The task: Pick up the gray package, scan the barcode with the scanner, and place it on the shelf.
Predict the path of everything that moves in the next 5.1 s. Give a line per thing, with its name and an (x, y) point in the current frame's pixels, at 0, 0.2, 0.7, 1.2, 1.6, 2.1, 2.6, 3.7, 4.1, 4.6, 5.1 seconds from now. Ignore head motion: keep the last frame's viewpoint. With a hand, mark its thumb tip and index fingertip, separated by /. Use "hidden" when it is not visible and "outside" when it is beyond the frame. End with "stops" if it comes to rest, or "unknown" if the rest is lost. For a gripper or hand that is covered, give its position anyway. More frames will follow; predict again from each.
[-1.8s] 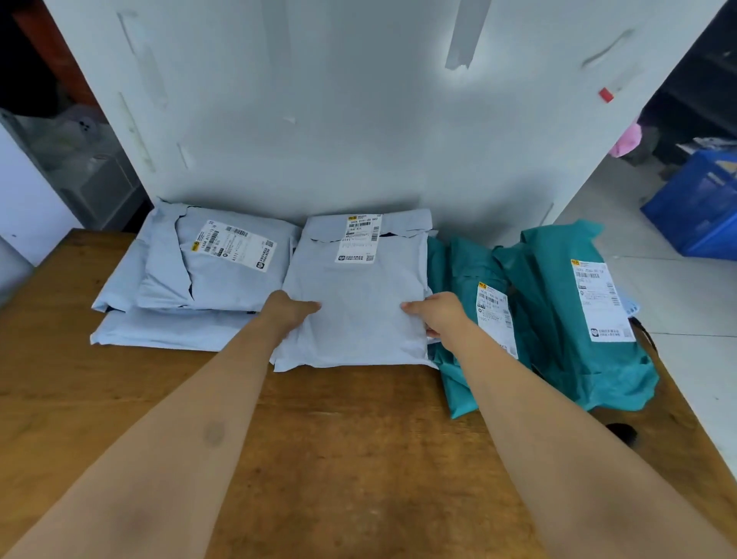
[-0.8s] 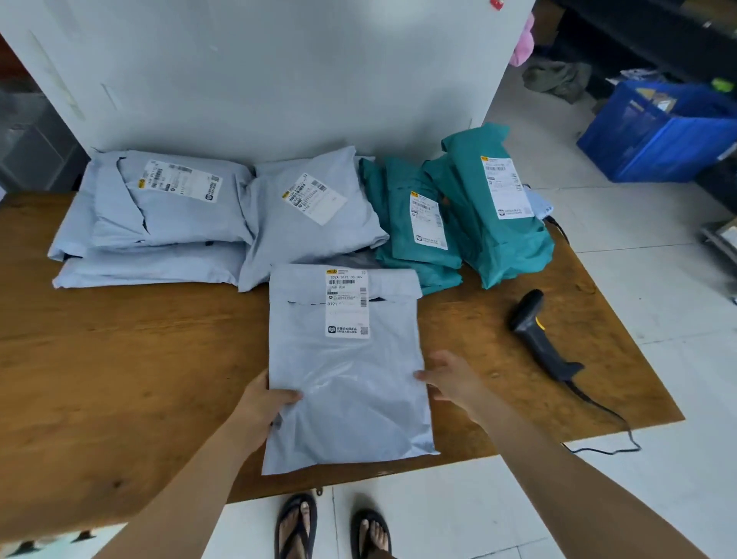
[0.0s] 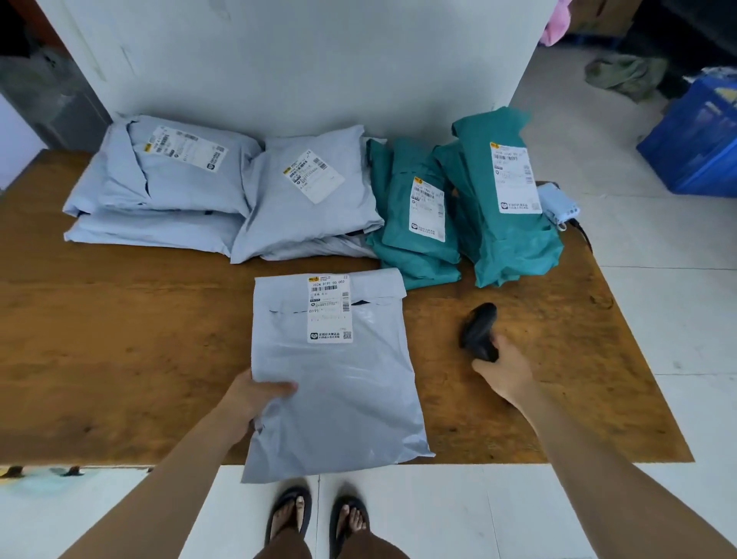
black handheld barcode scanner: (486, 343) (435, 348) (358, 355) (360, 354) (364, 352) (363, 351) (361, 352) (375, 358) (400, 316) (397, 314) (397, 308)
left hand: (304, 388)/(292, 376) (302, 390)/(295, 376) (296, 393)/(295, 377) (295, 392)/(293, 375) (295, 389)/(292, 373) (295, 389)/(293, 371) (295, 389)/(291, 371) (295, 390)/(289, 372) (291, 395)/(288, 377) (287, 398)/(282, 379) (290, 391)/(279, 377)
right hand: (475, 362)/(488, 339) (418, 361)/(420, 351) (337, 355)/(339, 351) (338, 356)/(341, 353) (339, 351)/(342, 349) (338, 350)/(341, 348) (336, 352)/(338, 349) (345, 360)/(348, 354) (388, 337)/(388, 331) (391, 337)/(394, 329) (399, 332)/(395, 324)

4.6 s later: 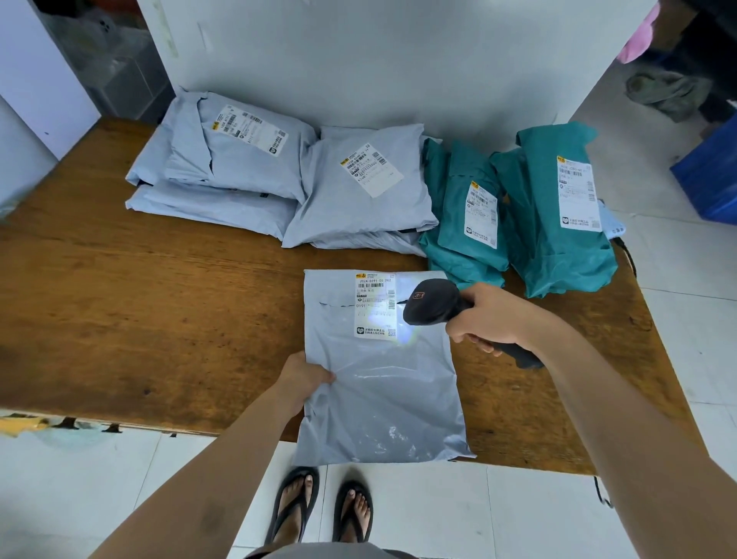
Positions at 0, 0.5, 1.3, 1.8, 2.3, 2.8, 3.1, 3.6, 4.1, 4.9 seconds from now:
large gray flapped mailer package: (380, 368) (380, 367) (380, 366) (379, 367) (343, 361) (327, 357) (319, 359) (315, 359) (312, 359) (242, 320)
black handheld barcode scanner: (466, 316) (468, 311) (477, 294) (477, 289) (473, 288) (452, 321) (448, 330) (448, 335) (449, 333) (440, 347)
left hand: (337, 383)/(328, 364) (339, 377)/(325, 362) (337, 381)/(327, 365) (337, 383)/(328, 367) (299, 357)/(291, 344) (275, 340)/(269, 323) (264, 329)/(268, 317) (259, 325)/(262, 316) (260, 325)/(259, 310) (197, 296)/(191, 296)
right hand: (458, 337)/(462, 331) (467, 333)/(465, 326) (481, 315)/(481, 308) (483, 309)/(484, 301) (480, 310)/(482, 303) (441, 339)/(450, 335) (437, 349)/(447, 346) (432, 354)/(440, 349) (428, 345)/(434, 340) (415, 360)/(438, 344)

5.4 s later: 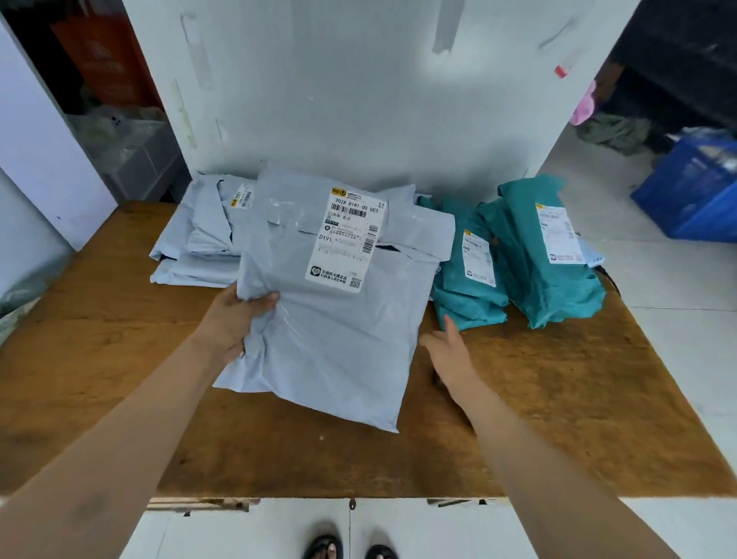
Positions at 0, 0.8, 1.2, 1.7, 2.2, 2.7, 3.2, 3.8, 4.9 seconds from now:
large gray flapped mailer package: (334, 297) outside outside outside outside outside outside (597, 24) (536, 27)
left hand: (280, 298)/(282, 285) outside outside outside outside outside (733, 45)/(725, 45) (602, 23)/(591, 25) (585, 29)/(572, 23)
right hand: (415, 333)/(439, 316) outside outside outside outside outside outside (593, 12)/(586, 15) (532, 24)/(523, 22)

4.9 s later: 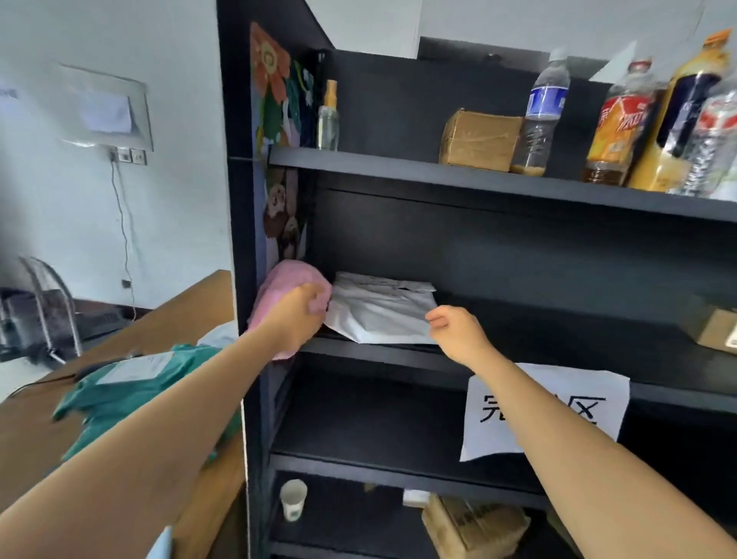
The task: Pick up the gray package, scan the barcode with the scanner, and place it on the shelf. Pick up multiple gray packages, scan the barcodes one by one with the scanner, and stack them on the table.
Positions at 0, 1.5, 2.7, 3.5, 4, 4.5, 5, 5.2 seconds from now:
gray mailer package with diagonal label: hidden hidden (256, 335) (256, 335) (256, 335) (249, 337) (238, 341) (213, 337)
left hand: (318, 307)/(324, 294) outside outside/(4, 209) (173, 231)/(185, 232) (216, 282)/(220, 282) (227, 307)/(243, 311) (226, 313)/(240, 318) (204, 310)/(216, 315)
right hand: (437, 331)/(427, 318) outside (45, 238)/(58, 236) (152, 267)/(162, 271) (193, 310)/(200, 317) (222, 320)/(226, 340) (204, 326)/(207, 343) (172, 328)/(189, 336)

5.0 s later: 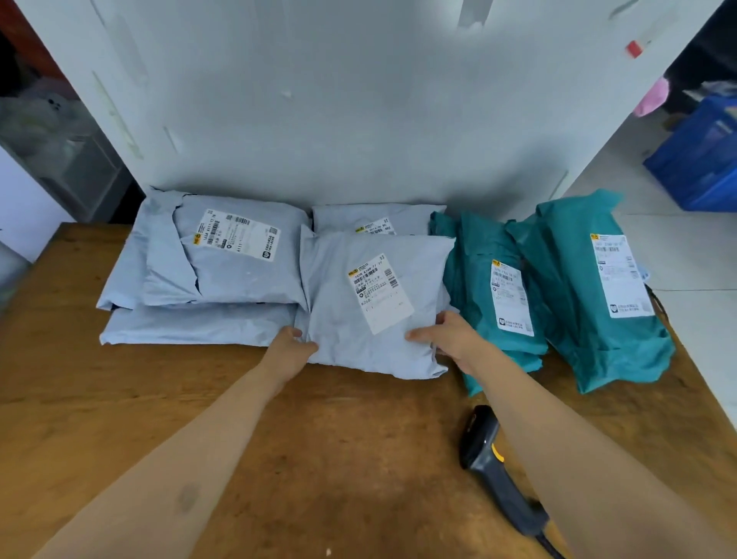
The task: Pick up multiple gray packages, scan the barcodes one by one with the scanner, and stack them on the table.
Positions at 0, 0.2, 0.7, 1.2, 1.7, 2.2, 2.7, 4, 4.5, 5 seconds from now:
black handheld barcode scanner: (494, 473) (494, 473) (489, 463) (477, 459) (433, 474) (433, 477) (434, 475) (400, 444) (459, 417) (453, 415)
gray mailer package with diagonal label: (374, 302) (368, 353) (359, 417) (361, 424) (358, 424) (360, 423) (360, 421) (107, 443) stops
square gray mailer package: (378, 221) (378, 221) (378, 221) (378, 221) (378, 221) (378, 221) (378, 221) (378, 221) (378, 221) (377, 269)
left hand: (318, 342)/(301, 330) (308, 402)/(301, 381) (269, 457)/(248, 445) (289, 483)/(266, 438) (290, 488)/(270, 445) (290, 485)/(261, 452) (290, 470)/(267, 451) (119, 406)/(86, 377) (362, 310)/(342, 321) (331, 318)/(321, 317)
right hand: (402, 338)/(417, 329) (411, 412)/(401, 381) (480, 436)/(479, 409) (468, 489)/(470, 468) (422, 508)/(431, 506) (419, 507)/(431, 514) (417, 507)/(427, 505) (377, 476)/(388, 480) (441, 435)/(454, 444) (431, 424)/(439, 434)

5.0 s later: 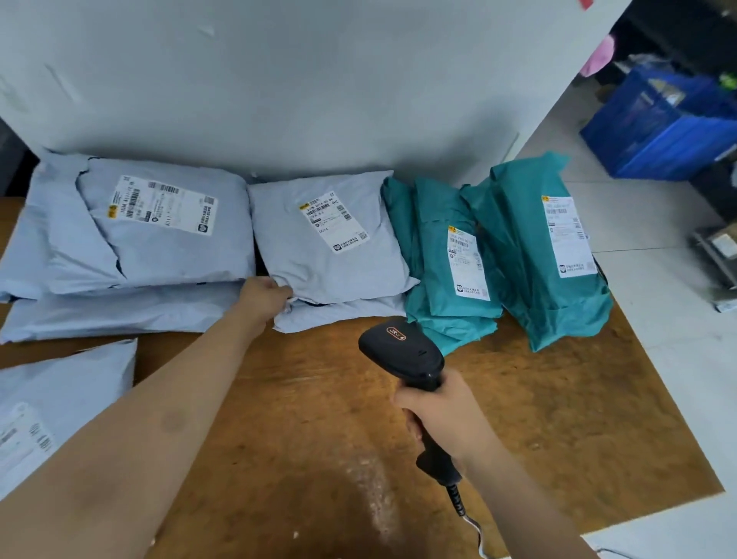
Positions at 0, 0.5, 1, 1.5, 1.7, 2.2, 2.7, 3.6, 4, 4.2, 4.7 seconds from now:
black handheld barcode scanner: (417, 386) (398, 441) (394, 460) (386, 458) (378, 460) (377, 463) (377, 461) (340, 455) (364, 431) (400, 408) (413, 386)
square gray mailer package: (330, 239) (324, 411) (320, 408) (324, 409) (325, 408) (327, 405) (225, 419) (3, 467) outside stops
left hand: (286, 297)/(273, 296) (266, 489)/(245, 504) (277, 427)/(237, 415) (281, 434)/(255, 425) (280, 433)/(255, 425) (278, 432)/(255, 423) (160, 446)/(142, 407) outside (180, 337)/(164, 322) (277, 319)/(256, 304) (299, 305)/(289, 306)
right hand: (395, 399)/(404, 409) (372, 452)/(380, 459) (369, 470)/(376, 476) (364, 468)/(366, 470) (358, 471)/(358, 471) (354, 473)/(356, 472) (351, 469)/(363, 484) (312, 467)/(325, 479) (334, 439)/(346, 451) (371, 414)/(385, 425) (385, 390)/(400, 400)

